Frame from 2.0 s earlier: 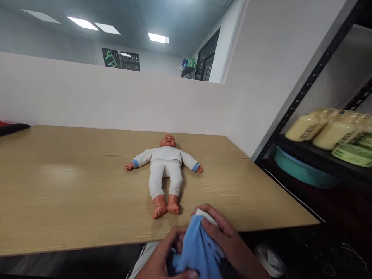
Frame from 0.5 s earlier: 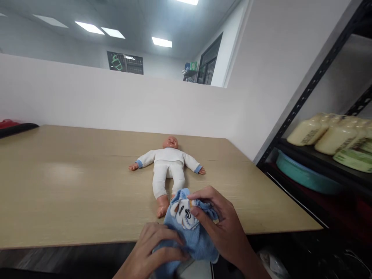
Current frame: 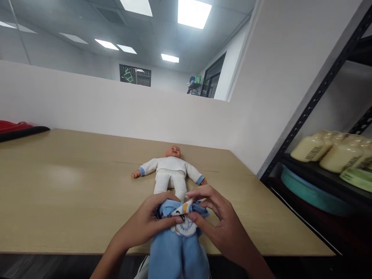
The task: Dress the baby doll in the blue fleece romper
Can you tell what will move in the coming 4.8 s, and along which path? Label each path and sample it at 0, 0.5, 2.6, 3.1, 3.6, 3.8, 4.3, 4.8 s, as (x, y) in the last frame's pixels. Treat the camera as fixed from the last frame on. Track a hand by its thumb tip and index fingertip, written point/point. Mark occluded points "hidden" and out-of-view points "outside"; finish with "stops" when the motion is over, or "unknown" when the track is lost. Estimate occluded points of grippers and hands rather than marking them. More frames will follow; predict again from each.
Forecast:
blue fleece romper: (179, 236) (189, 232) (176, 204) (166, 210) (158, 214) (159, 208) (166, 199) (165, 196)
left hand: (183, 218)/(181, 210) (158, 185)/(162, 185) (176, 213)/(176, 192) unknown
right hand: (189, 216)/(187, 198) (200, 210)/(205, 222) unknown

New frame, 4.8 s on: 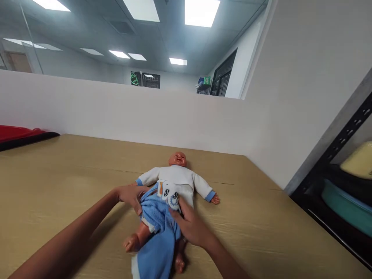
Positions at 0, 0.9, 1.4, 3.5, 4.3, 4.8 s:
blue fleece romper: (161, 223) (167, 219) (183, 230) (196, 255) (191, 247) (189, 239)
left hand: (137, 217)/(158, 205) (159, 198)/(163, 194) (183, 217)/(185, 198) (180, 247)/(198, 225) (184, 256)/(201, 228) (171, 243)/(194, 223)
right hand: (168, 211)/(165, 192) (183, 241)/(181, 232) (189, 214)/(183, 215) (188, 263)/(202, 249) unknown

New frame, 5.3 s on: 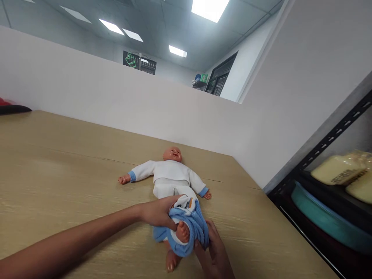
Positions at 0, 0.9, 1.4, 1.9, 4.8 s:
blue fleece romper: (189, 225) (186, 210) (181, 209) (176, 192) (171, 192)
left hand: (182, 240)/(192, 216) (189, 205)/(190, 187) (182, 196)/(177, 186) (164, 173)/(161, 175) (157, 185)/(159, 189)

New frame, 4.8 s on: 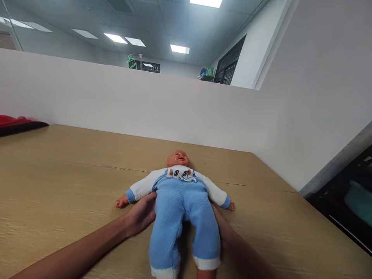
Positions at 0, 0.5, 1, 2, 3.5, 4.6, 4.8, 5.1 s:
blue fleece romper: (183, 205) (186, 213) (184, 209) (184, 212) (179, 214) (172, 214) stops
baby doll in white outfit: (181, 188) (183, 192) (182, 190) (181, 191) (180, 194) (175, 196) stops
left hand: (165, 196)/(169, 201) (159, 192)/(164, 199) (159, 189)/(161, 189) (157, 183)/(157, 185) (147, 197)/(151, 198) (147, 178)/(142, 191) (152, 180)/(147, 185) (153, 181)/(150, 183)
right hand: (205, 199)/(193, 201) (209, 192)/(198, 198) (211, 195)/(205, 188) (210, 189)/(210, 185) (168, 180)/(164, 176) (161, 189)/(155, 186) (161, 183)/(156, 184) (153, 180)/(156, 180)

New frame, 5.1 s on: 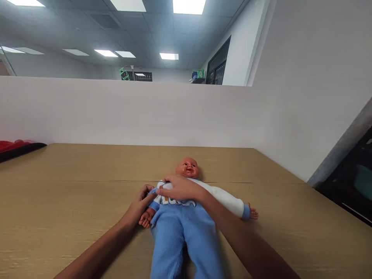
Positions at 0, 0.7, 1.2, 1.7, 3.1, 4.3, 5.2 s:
blue fleece romper: (182, 223) (181, 222) (184, 221) (188, 222) (185, 217) (186, 218) (191, 219)
baby doll in white outfit: (183, 204) (184, 203) (185, 203) (188, 202) (187, 197) (187, 198) (190, 199)
left hand: (159, 191)/(156, 193) (162, 195)/(152, 195) (163, 203)/(160, 204) (163, 209)/(161, 217) (175, 184)/(169, 180) (175, 185)/(173, 186) unknown
right hand: (158, 190)/(161, 189) (157, 190)/(159, 186) (159, 191)/(162, 187) (170, 176)/(171, 175) (180, 173)/(181, 170) (174, 175)/(175, 175) (180, 183)/(181, 177)

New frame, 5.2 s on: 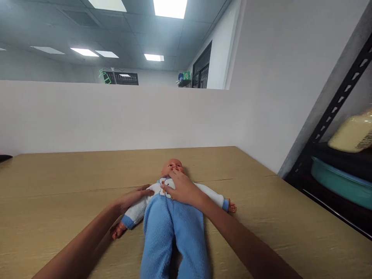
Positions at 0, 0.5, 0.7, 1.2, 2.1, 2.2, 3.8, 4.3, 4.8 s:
blue fleece romper: (173, 219) (173, 221) (177, 224) (177, 225) (181, 230) (180, 230) (177, 222) (173, 223) (173, 226)
right hand: (162, 186)/(163, 180) (205, 221)/(195, 208) (205, 220)/(196, 205) (218, 210)/(212, 194) (206, 202)/(204, 193) (204, 207)/(200, 198) (195, 179)/(196, 186) unknown

